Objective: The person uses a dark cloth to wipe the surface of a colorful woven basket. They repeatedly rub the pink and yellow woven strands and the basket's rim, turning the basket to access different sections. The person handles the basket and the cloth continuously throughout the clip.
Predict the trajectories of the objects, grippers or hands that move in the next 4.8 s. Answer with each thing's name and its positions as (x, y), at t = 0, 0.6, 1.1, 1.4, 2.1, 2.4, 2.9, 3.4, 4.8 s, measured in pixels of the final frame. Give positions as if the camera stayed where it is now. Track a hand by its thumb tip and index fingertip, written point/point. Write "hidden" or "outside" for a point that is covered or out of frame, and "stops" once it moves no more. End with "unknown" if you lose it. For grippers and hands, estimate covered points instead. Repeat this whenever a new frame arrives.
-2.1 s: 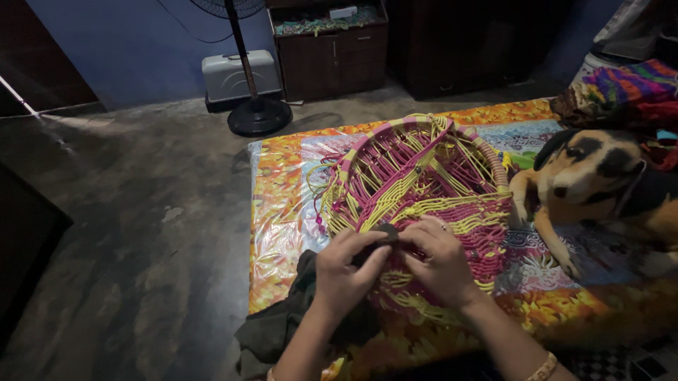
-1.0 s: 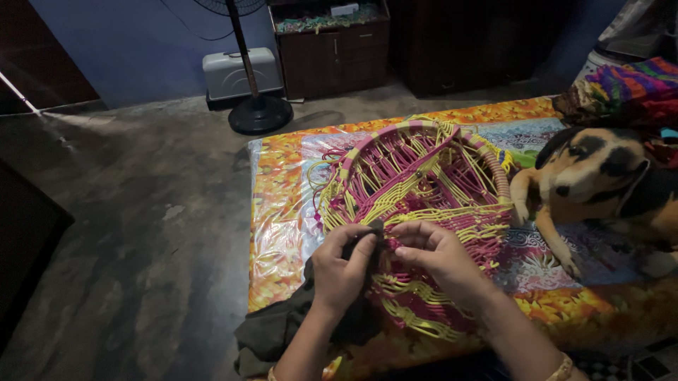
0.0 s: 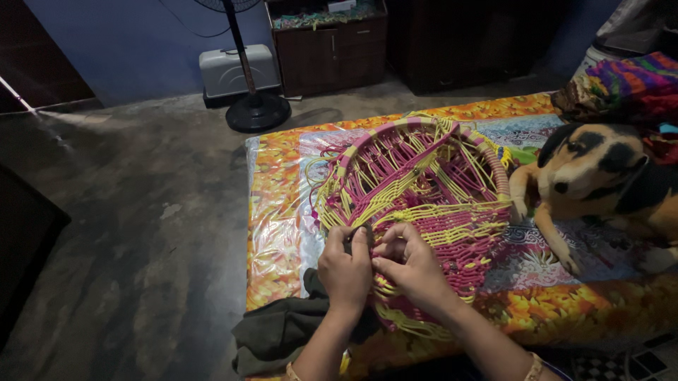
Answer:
pink and yellow woven basket: (416, 204) (419, 205) (418, 204) (415, 204) (417, 209) (418, 211) (418, 211) (413, 212) (384, 202)
dark cloth: (300, 320) (303, 320) (300, 320) (298, 320) (334, 305) (335, 306) (334, 305) (325, 288) (320, 313)
left hand: (359, 230)/(354, 235) (373, 238)/(366, 241) (343, 224)/(347, 228) (340, 222)/(344, 225) (332, 221)/(337, 226) (331, 221)/(335, 224) (324, 217)/(328, 222) (306, 213)/(312, 211) (375, 225)/(377, 226)
right hand: (376, 261)/(386, 242) (385, 251)/(392, 234) (383, 258)/(382, 233) (409, 232)/(405, 215) (441, 238)/(453, 210) (437, 246)/(460, 213) (441, 249)/(461, 220) (458, 225)/(470, 221) (420, 256)/(420, 224)

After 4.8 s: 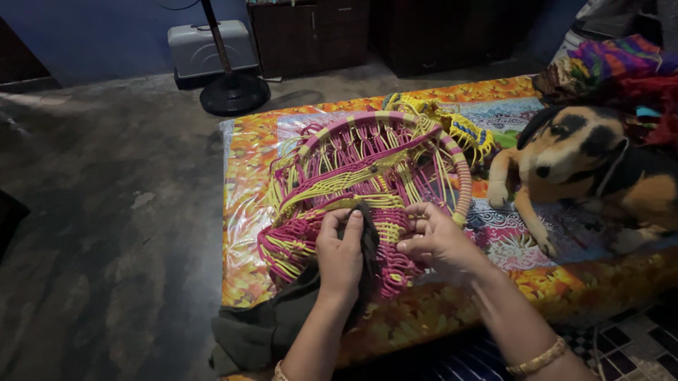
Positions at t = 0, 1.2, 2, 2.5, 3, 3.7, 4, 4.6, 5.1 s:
left hand: (355, 213)/(357, 213) (374, 224)/(367, 215) (381, 235)/(372, 227) (402, 249)/(394, 239) (371, 207)/(360, 205) (393, 243)/(385, 235) (412, 264)/(403, 257) (402, 233)/(395, 224) (391, 215)/(383, 208)
right hand: (402, 244)/(403, 212) (387, 249)/(382, 219) (402, 226)/(397, 200) (420, 203)/(406, 216) (391, 223)/(375, 234) (409, 205)/(394, 212) (419, 196)/(407, 194) (404, 203)/(393, 217) (396, 210)/(382, 218)

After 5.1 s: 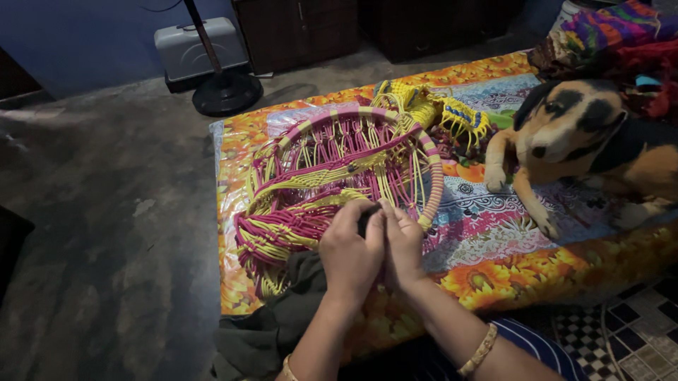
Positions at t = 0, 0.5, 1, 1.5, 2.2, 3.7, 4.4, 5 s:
left hand: (378, 212)/(370, 205) (402, 256)/(391, 249) (386, 225)/(378, 218) (351, 202)/(344, 201) (368, 220)/(359, 210) (388, 224)/(379, 218) (373, 213)/(362, 210) (374, 229)/(365, 225)
right hand: (387, 205)/(373, 214) (406, 191)/(408, 181) (393, 199)/(382, 208) (392, 201)/(376, 207) (394, 195)/(380, 208) (393, 202)/(390, 217) (388, 206)/(382, 226) (399, 190)/(388, 198)

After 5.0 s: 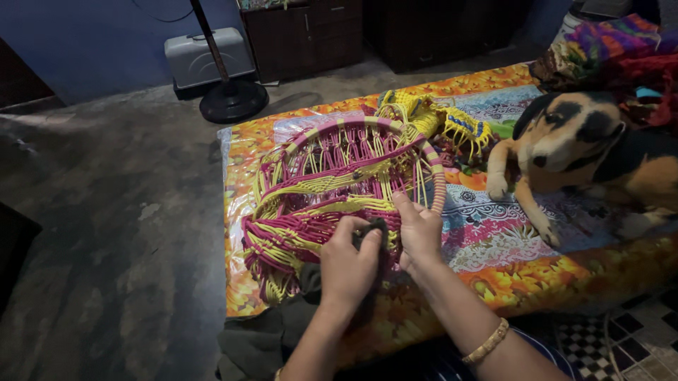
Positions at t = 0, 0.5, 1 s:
dark cloth: (293, 315) (299, 312) (321, 303)
left hand: (375, 230)/(366, 227) (372, 226)/(351, 218) (363, 236)/(347, 209)

